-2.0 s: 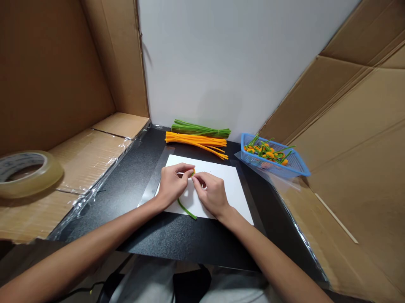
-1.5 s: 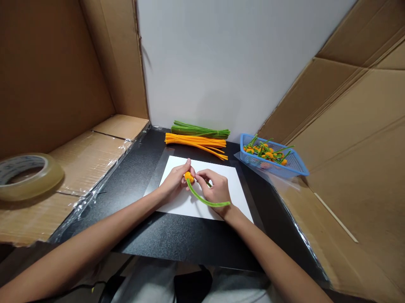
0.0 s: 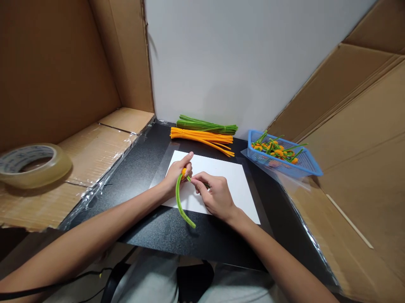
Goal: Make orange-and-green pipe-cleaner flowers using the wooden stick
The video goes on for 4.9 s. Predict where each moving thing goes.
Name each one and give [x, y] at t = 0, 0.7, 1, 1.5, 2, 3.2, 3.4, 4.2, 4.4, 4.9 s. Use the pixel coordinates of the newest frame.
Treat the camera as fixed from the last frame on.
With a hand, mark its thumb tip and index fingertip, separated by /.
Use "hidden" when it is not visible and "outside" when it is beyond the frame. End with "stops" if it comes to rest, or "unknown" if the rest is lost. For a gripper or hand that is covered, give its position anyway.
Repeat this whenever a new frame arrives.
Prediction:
orange-and-green pipe-cleaner flower: [184, 174] [191, 175] [194, 175] [196, 166] [198, 167] [198, 173] [197, 172] [197, 169] [194, 171] [201, 176]
left hand: [195, 151]/[185, 175] [196, 153]/[191, 173] [205, 163]/[192, 177] [203, 166]/[195, 161] [204, 165]/[201, 167] [207, 171]/[203, 176] [204, 168]/[199, 178] [205, 168]/[202, 171] [201, 164]/[197, 174] [201, 167]/[197, 176]
right hand: [193, 180]/[190, 185] [195, 179]/[193, 182] [199, 178]/[196, 188] [203, 174]/[196, 177] [205, 172]/[202, 174] [204, 179]/[202, 185] [204, 178]/[204, 188] [204, 176]/[203, 185] [203, 176]/[200, 184] [206, 176]/[205, 187]

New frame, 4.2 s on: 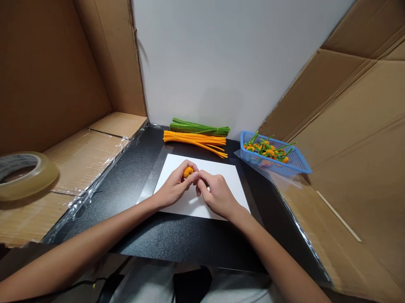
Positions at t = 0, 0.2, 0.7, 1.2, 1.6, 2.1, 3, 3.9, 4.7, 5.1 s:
left hand: [197, 171]/[195, 174] [193, 168]/[190, 177] [193, 170]/[190, 180] [194, 164]/[187, 177] [190, 158]/[184, 184] [192, 157]/[178, 180] [198, 175]/[197, 172] [200, 175]/[197, 183] [193, 168]/[191, 172] [193, 166]/[190, 164]
right hand: [197, 179]/[196, 188] [196, 179]/[193, 187] [198, 179]/[198, 190] [195, 182]/[194, 192] [195, 183]/[193, 191] [193, 185]/[193, 193] [199, 176]/[196, 177] [194, 183]/[194, 186] [202, 176]/[199, 170] [195, 174]/[197, 173]

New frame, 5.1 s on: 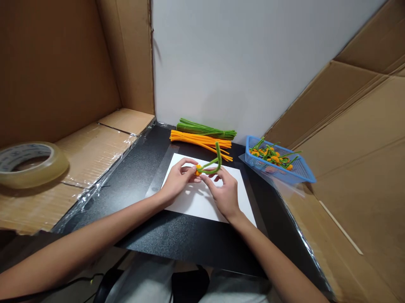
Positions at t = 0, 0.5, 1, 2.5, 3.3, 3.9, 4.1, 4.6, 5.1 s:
left hand: [200, 166]/[197, 165] [208, 181]/[205, 179] [206, 179]/[199, 165] [208, 180]/[203, 175] [205, 179]/[205, 174] [207, 178]/[208, 175] [206, 177]/[205, 177] [207, 171]/[202, 169] [209, 174]/[203, 171]
right hand: [203, 174]/[204, 174] [208, 171]/[211, 166] [208, 174]/[201, 175] [210, 179]/[203, 177] [208, 177]/[206, 180] [208, 176]/[210, 185] [210, 177]/[211, 184] [210, 171]/[208, 173] [208, 172]/[209, 174]

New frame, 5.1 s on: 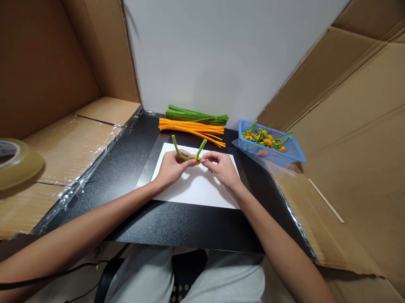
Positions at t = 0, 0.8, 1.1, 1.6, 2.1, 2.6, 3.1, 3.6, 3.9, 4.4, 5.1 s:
left hand: [200, 161]/[195, 159] [200, 163]/[195, 160] [200, 162]/[196, 159] [200, 161]/[195, 160] [191, 164]/[200, 168] [195, 171]/[194, 172] [197, 169]/[195, 162] [197, 167]/[194, 163] [199, 167]/[195, 162] [199, 165]/[198, 165] [197, 158]/[196, 161]

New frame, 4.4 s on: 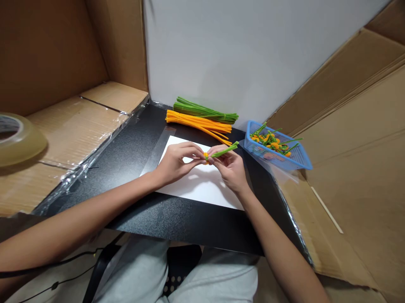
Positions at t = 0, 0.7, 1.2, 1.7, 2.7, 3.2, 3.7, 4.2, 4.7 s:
left hand: [207, 162]/[206, 162] [206, 154]/[204, 157] [213, 153]/[208, 165] [212, 158]/[205, 166] [204, 157]/[204, 160] [209, 161]/[204, 163] [205, 158]/[204, 161] [206, 160]/[210, 154] [208, 163]/[207, 163]
right hand: [209, 159]/[209, 158] [213, 158]/[211, 157] [212, 163]/[207, 159] [210, 164]/[207, 160] [208, 161]/[206, 156] [207, 160]/[207, 159] [212, 153]/[214, 151] [210, 154]/[212, 148] [208, 156]/[209, 147]

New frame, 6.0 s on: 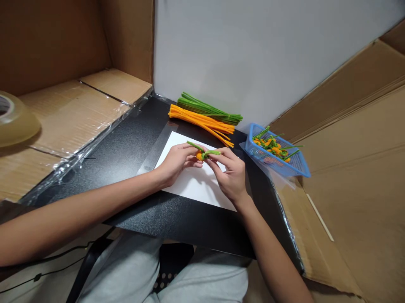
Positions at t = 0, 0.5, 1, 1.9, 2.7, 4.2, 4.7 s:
left hand: [205, 151]/[206, 150] [211, 161]/[214, 157] [210, 159]/[210, 148] [207, 160]/[210, 146] [207, 161]/[205, 149] [213, 154]/[206, 149] [212, 157]/[208, 149]
right hand: [208, 158]/[201, 155] [213, 157]/[210, 149] [211, 157]/[206, 153] [209, 162]/[203, 153] [211, 161]/[206, 156] stops

